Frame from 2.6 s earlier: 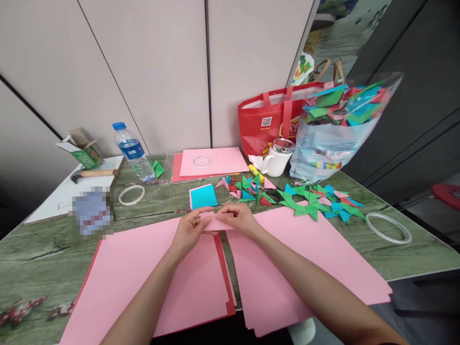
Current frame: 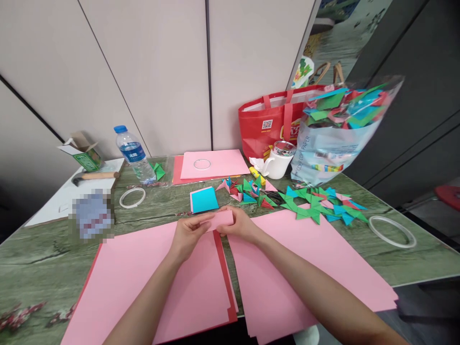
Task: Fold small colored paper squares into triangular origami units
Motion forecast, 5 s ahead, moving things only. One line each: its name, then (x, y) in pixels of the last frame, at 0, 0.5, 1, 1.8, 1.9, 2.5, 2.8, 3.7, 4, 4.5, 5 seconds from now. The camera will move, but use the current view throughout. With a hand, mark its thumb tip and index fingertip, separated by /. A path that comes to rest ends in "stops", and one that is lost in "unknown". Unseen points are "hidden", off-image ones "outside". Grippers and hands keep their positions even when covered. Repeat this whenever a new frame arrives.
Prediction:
small pink paper square: (219, 219) (215, 216) (209, 214) (214, 230) (215, 232) (222, 222) (223, 224) (221, 217) (215, 209) stops
left hand: (212, 223)/(214, 214) (210, 220)/(209, 210) (205, 217)/(203, 206) (203, 219)/(216, 217) (203, 220)/(218, 217) (207, 226)/(223, 213) (208, 225)/(221, 224) (217, 230)/(222, 230) (213, 223)/(211, 223) (217, 226)/(214, 229) (213, 220)/(192, 196)
right hand: (218, 230)/(217, 217) (223, 223)/(221, 215) (229, 208)/(230, 204) (217, 225)/(210, 216) (217, 226)/(209, 215) (221, 221)/(213, 206) (223, 219)/(218, 203) (225, 209)/(220, 212) (221, 219)/(214, 208) (223, 212)/(226, 203) (215, 227)/(219, 212)

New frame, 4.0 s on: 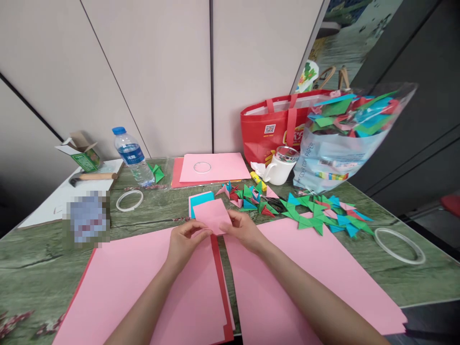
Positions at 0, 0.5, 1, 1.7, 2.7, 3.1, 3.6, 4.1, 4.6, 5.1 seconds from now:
left hand: (211, 231)/(209, 231) (215, 235)/(212, 238) (211, 229)/(190, 202) (210, 230)/(209, 219) (211, 231)/(215, 223) (209, 227)/(211, 222) (200, 221)/(186, 204) (206, 225)/(206, 220) (204, 225)/(203, 217) (211, 230)/(211, 220)
right hand: (219, 228)/(213, 216) (222, 220)/(225, 210) (213, 236)/(218, 220) (212, 233)/(220, 225) (215, 233)/(219, 230) (219, 236)/(215, 225) (221, 235)/(206, 225) (216, 232)/(210, 222) (214, 239)/(210, 229) (216, 226)/(221, 223)

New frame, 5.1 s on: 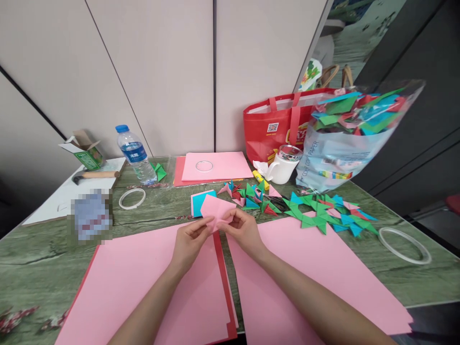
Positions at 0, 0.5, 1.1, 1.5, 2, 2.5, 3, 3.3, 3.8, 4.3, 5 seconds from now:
left hand: (214, 227)/(214, 218) (218, 232)/(215, 219) (219, 232)/(215, 220) (218, 231)/(215, 221) (218, 232)/(215, 221) (218, 231)/(217, 225) (216, 230)/(214, 222) (215, 231)/(214, 222) (217, 232)/(216, 223) (214, 230)/(211, 220) (207, 222)/(200, 201)
right hand: (218, 224)/(224, 221) (219, 224)/(225, 223) (219, 225)/(221, 225) (219, 225)/(220, 224) (218, 226)/(221, 225) (218, 225)/(221, 225) (217, 227)/(227, 207) (215, 234)/(216, 215) (219, 233)/(216, 216) (228, 222)/(220, 208) (228, 217)/(227, 213)

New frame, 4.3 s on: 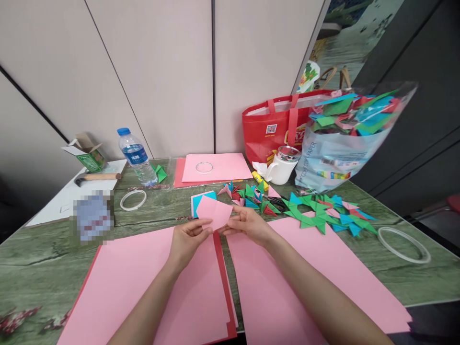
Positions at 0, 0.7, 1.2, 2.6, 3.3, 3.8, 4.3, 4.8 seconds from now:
left hand: (214, 230)/(211, 221) (207, 222)/(200, 202) (204, 221)/(205, 214) (215, 232)/(213, 214) stops
right hand: (227, 222)/(220, 209) (227, 218)/(226, 213) (224, 233)/(215, 228) (218, 225)/(221, 224) (217, 227)/(220, 224) stops

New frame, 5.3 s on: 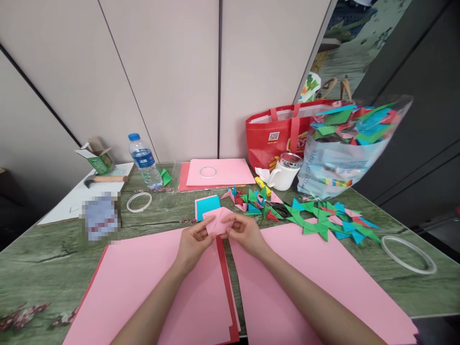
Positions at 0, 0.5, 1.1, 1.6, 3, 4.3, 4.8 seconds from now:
small pink paper square: (218, 221) (216, 223) (218, 225) (217, 227) (214, 240) (214, 224) (216, 225)
left hand: (218, 234)/(214, 215) (211, 234)/(215, 219) (213, 232)/(219, 225) (210, 227)/(214, 225) (218, 232)/(215, 229) (212, 230)/(213, 216) (218, 234)/(218, 215)
right hand: (225, 230)/(223, 224) (232, 216)/(229, 217) (227, 225)/(223, 225) (225, 227)/(222, 226) (224, 225)/(219, 221) (218, 239)/(220, 235) (220, 230)/(224, 231)

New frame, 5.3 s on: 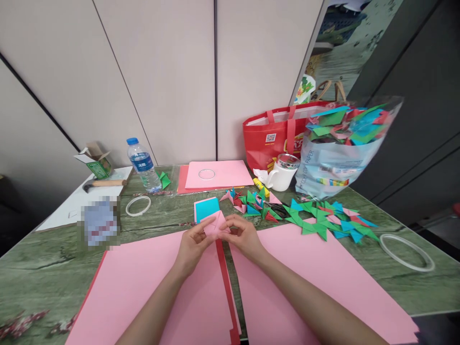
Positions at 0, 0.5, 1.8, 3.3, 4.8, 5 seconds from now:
left hand: (217, 235)/(215, 217) (215, 233)/(215, 224) (219, 237)/(218, 226) (218, 232)/(215, 243) (220, 233)/(218, 242) (220, 233)/(218, 241)

